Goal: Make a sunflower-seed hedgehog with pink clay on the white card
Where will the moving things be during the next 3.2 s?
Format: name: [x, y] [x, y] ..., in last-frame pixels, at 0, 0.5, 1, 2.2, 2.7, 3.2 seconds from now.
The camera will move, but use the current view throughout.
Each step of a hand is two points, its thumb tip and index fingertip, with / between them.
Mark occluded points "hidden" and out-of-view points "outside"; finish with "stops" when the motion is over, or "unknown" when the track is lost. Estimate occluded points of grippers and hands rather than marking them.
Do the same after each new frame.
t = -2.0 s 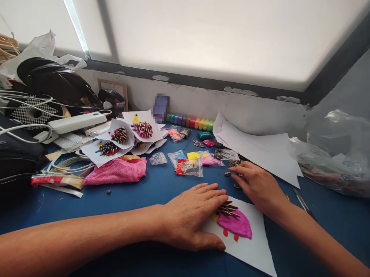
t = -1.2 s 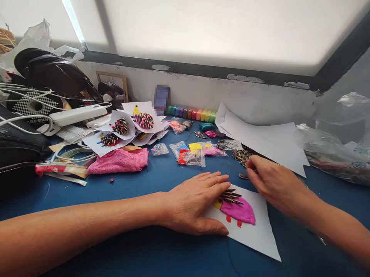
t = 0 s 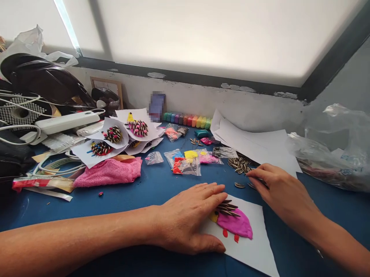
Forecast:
striped sunflower seed: hidden [238, 170] [254, 187] [231, 214] [226, 214] [223, 213]
right hand: [251, 177]/[246, 178] [241, 170]/[238, 173] [262, 189]/[254, 188] [241, 226]/[235, 216] [235, 227]/[230, 216] [236, 222]/[229, 217]

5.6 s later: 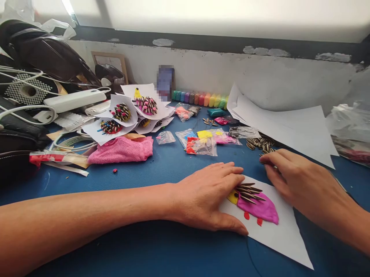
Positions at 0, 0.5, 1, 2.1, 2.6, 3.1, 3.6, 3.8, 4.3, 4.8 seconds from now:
striped sunflower seed: [262, 156] [258, 203] [283, 178] [265, 191] [262, 191] [259, 189] [257, 189] [257, 188] [264, 192] [264, 192]
left hand: [246, 239]/[247, 181] [246, 237]/[248, 182] [247, 238]/[249, 185] [250, 239]/[256, 183] [252, 239]/[256, 183] [250, 239]/[257, 184] [250, 239]/[257, 184] [251, 240]/[258, 184] [252, 239]/[254, 183] [252, 241]/[253, 180]
right hand: [265, 162]/[261, 164] [271, 217]/[261, 207] [294, 189]/[289, 180] [279, 194]/[271, 195] [274, 192]/[266, 193] [274, 193]/[258, 188] [271, 199]/[254, 190] [273, 194]/[256, 191] [295, 190]/[277, 183] [279, 169]/[272, 170]

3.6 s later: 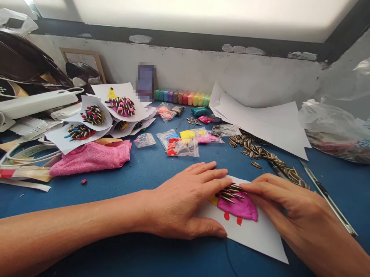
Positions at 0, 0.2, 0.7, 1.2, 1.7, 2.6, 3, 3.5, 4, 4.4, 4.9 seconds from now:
striped sunflower seed: [256, 165] [256, 165] [256, 165] [256, 163] [262, 175] [241, 192] [238, 192] [236, 191] [242, 195] hidden hidden
left hand: [227, 241]/[236, 182] [228, 242]/[237, 182] [229, 240]/[233, 181] [229, 242]/[232, 178] [228, 241]/[234, 181] [228, 242]/[235, 181] [227, 241]/[236, 182] [228, 243]/[236, 183] [228, 242]/[235, 178] [229, 240]/[231, 173] [226, 239]/[232, 176]
right hand: [248, 197]/[234, 188] [249, 191]/[235, 189] [268, 186]/[253, 179] [257, 164]/[253, 165] [267, 180]/[264, 177] [253, 196]/[244, 195] [254, 196]/[245, 201] [251, 201]/[241, 200] [287, 170]/[283, 173] [276, 166]/[272, 168] [259, 164]/[255, 166]

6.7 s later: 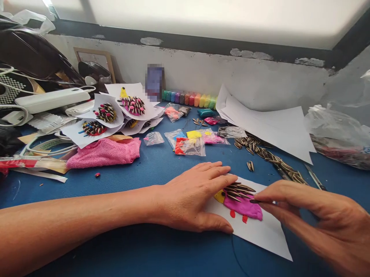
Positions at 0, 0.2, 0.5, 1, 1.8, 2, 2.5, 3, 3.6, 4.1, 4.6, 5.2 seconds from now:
striped sunflower seed: [255, 201] [249, 201] [245, 198] [242, 197] [244, 198] [244, 198] [244, 198] hidden hidden hidden hidden hidden
striped sunflower seed: [249, 166] [249, 166] [249, 166] [249, 166] [249, 166] [249, 166] [249, 166] [254, 170] [280, 207] [278, 200] [244, 194] [236, 199]

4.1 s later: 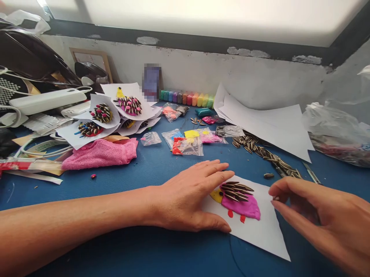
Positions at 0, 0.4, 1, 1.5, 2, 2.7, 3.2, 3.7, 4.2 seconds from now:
striped sunflower seed: [275, 199] [240, 194] [233, 199] [228, 196] [228, 195] [229, 196] [230, 196] [232, 198] [232, 198]
left hand: [230, 234]/[235, 175] [232, 232]/[235, 177] [229, 233]/[236, 178] [230, 234]/[236, 178] [230, 234]/[234, 177] [230, 233]/[237, 177] [230, 233]/[236, 178] [231, 235]/[236, 176] [232, 236]/[233, 184]
right hand: [271, 200]/[270, 198] [263, 214]/[245, 199] [246, 206]/[238, 203] [240, 204]/[236, 204] [236, 202]/[236, 204] [240, 201]/[240, 206] [257, 201]/[251, 197] [278, 175]/[269, 174] [275, 174]/[273, 176]

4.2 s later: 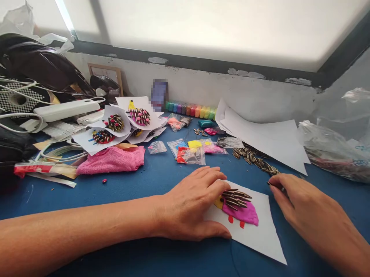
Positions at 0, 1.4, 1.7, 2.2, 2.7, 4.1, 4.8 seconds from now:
striped sunflower seed: [269, 183] [229, 207] stops
left hand: [232, 242]/[232, 192] [234, 242]/[222, 203] [233, 242]/[220, 205] [235, 239]/[223, 206] [229, 226]/[221, 213] [229, 237]/[236, 185] [230, 237]/[236, 187]
right hand: [270, 184]/[270, 187] [243, 219]/[233, 211] [240, 217]/[232, 213] [238, 213]/[232, 213] [237, 213]/[232, 217] [274, 180]/[270, 184] [261, 159]/[256, 163]

